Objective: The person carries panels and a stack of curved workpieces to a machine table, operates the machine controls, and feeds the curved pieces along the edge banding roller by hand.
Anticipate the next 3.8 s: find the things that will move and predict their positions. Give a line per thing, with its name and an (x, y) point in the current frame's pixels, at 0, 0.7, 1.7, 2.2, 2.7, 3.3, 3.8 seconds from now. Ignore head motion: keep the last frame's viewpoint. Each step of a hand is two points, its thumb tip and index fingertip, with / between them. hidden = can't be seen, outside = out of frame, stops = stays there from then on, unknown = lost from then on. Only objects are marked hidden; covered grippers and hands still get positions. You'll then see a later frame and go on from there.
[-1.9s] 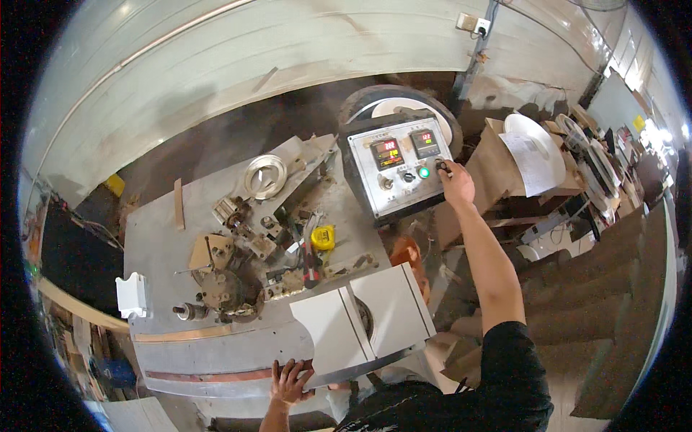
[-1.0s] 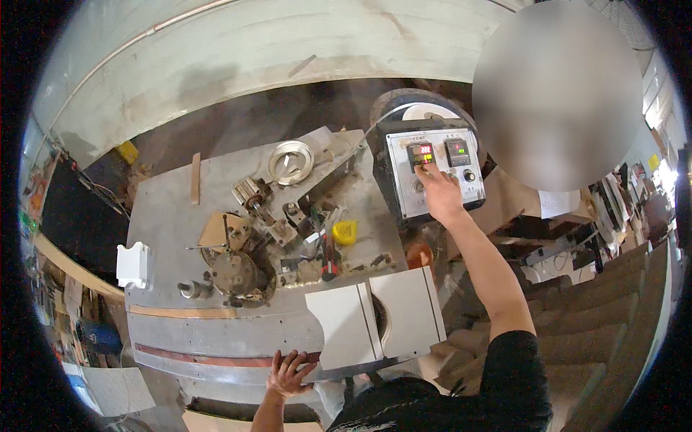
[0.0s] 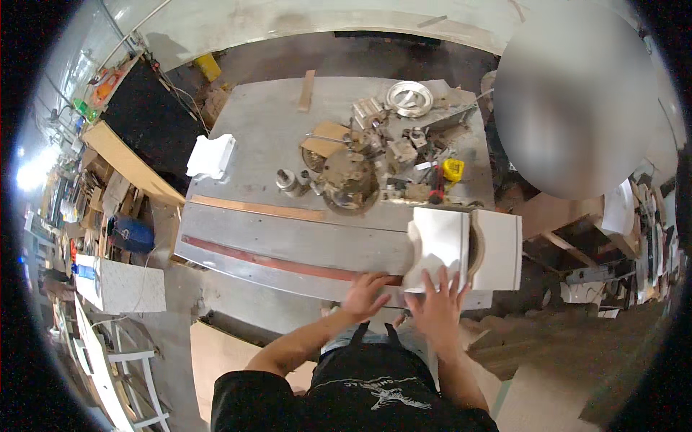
white curved panel with black stripe: (439, 248) (372, 278) (329, 246) (326, 245) (329, 242) stops
left hand: (389, 297)/(390, 277) (339, 264)/(339, 248) (305, 262)/(310, 224) (305, 261)/(308, 218) (304, 260)/(308, 217) (301, 255)/(305, 211) (304, 254)/(306, 209)
right hand: (411, 297)/(427, 273) (376, 303)/(394, 283) (315, 269)/(350, 243) (314, 266)/(346, 240) (310, 264)/(346, 239) (311, 259)/(343, 234) (313, 258)/(344, 234)

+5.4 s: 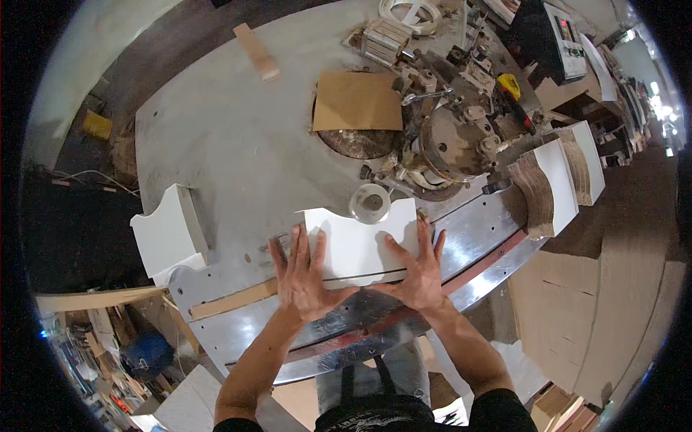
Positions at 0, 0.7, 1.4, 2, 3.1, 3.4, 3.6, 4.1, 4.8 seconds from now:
white curved panel with black stripe: (362, 249) (310, 252) outside outside outside outside outside outside outside
left hand: (357, 286)/(323, 230) (313, 291)/(269, 245) (217, 427)/(235, 407) outside outside outside outside outside outside/(408, 424)
right hand: (374, 284)/(388, 235) (332, 285)/(339, 240) outside/(370, 425) outside outside outside outside outside outside

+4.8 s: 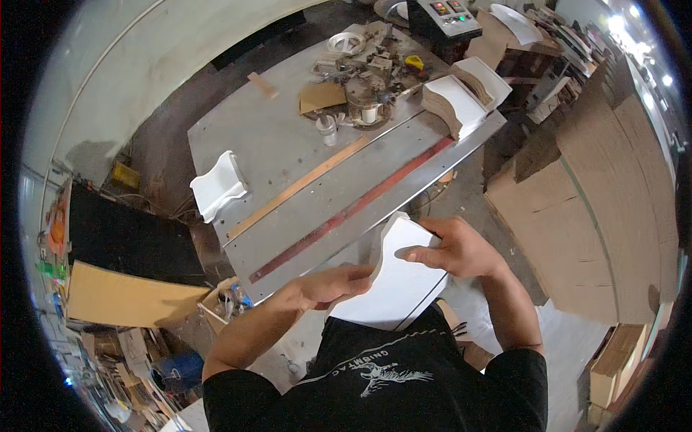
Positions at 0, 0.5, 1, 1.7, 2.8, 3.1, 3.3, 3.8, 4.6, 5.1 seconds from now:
white curved panel with black stripe: (396, 278) (409, 282) (409, 276) (382, 251) (396, 278) (396, 280) (399, 279) (409, 268) (406, 218) (407, 231)
left hand: (372, 278)/(385, 272) (341, 306)/(367, 303) (344, 284)/(371, 285) (336, 217)/(336, 212) (403, 237)/(375, 232) (406, 235)/(378, 229) (408, 234)/(380, 227) (396, 207)/(381, 207) (378, 217)/(372, 223) (349, 198)/(370, 204)
right hand: (408, 259)/(403, 233) (428, 250)/(424, 236) (434, 240)/(434, 231) (428, 276)/(418, 250) (428, 268)/(412, 278) (424, 276)/(408, 276) (429, 279)/(407, 278) (425, 224)/(391, 234) (445, 186)/(435, 181) (440, 200)/(443, 183)

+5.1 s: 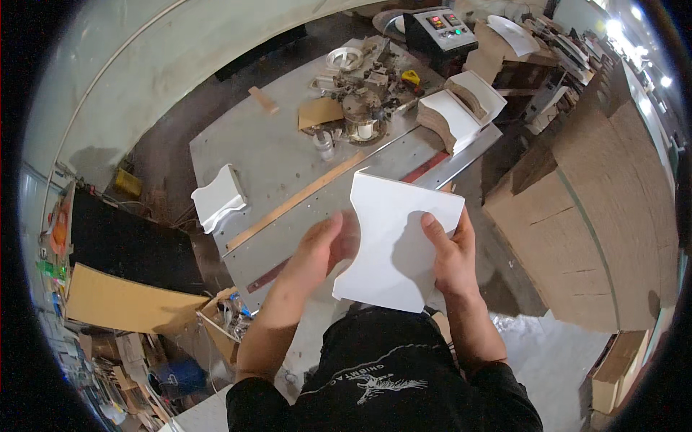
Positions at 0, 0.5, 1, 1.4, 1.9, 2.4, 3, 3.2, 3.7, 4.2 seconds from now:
white curved panel with black stripe: (396, 244) (375, 266) (389, 241) (404, 225) (400, 211) (278, 212) (220, 204) stops
left hand: (340, 212)/(361, 218) (324, 184)/(357, 194) (348, 196)/(377, 192) (338, 247)/(368, 244) (328, 232)/(362, 229) (254, 236)/(250, 224) (207, 243)/(205, 232) (210, 236)/(210, 230) (214, 236)/(210, 227) (203, 246)/(200, 241)
right hand: (427, 215)/(431, 198) (406, 229)/(409, 211) (427, 206)/(426, 197) (440, 190)/(436, 186) (439, 186)/(433, 182) (327, 192)/(321, 193) (251, 196)/(254, 190) (253, 202)/(255, 191) (252, 200)/(250, 189) (297, 208)/(300, 198)

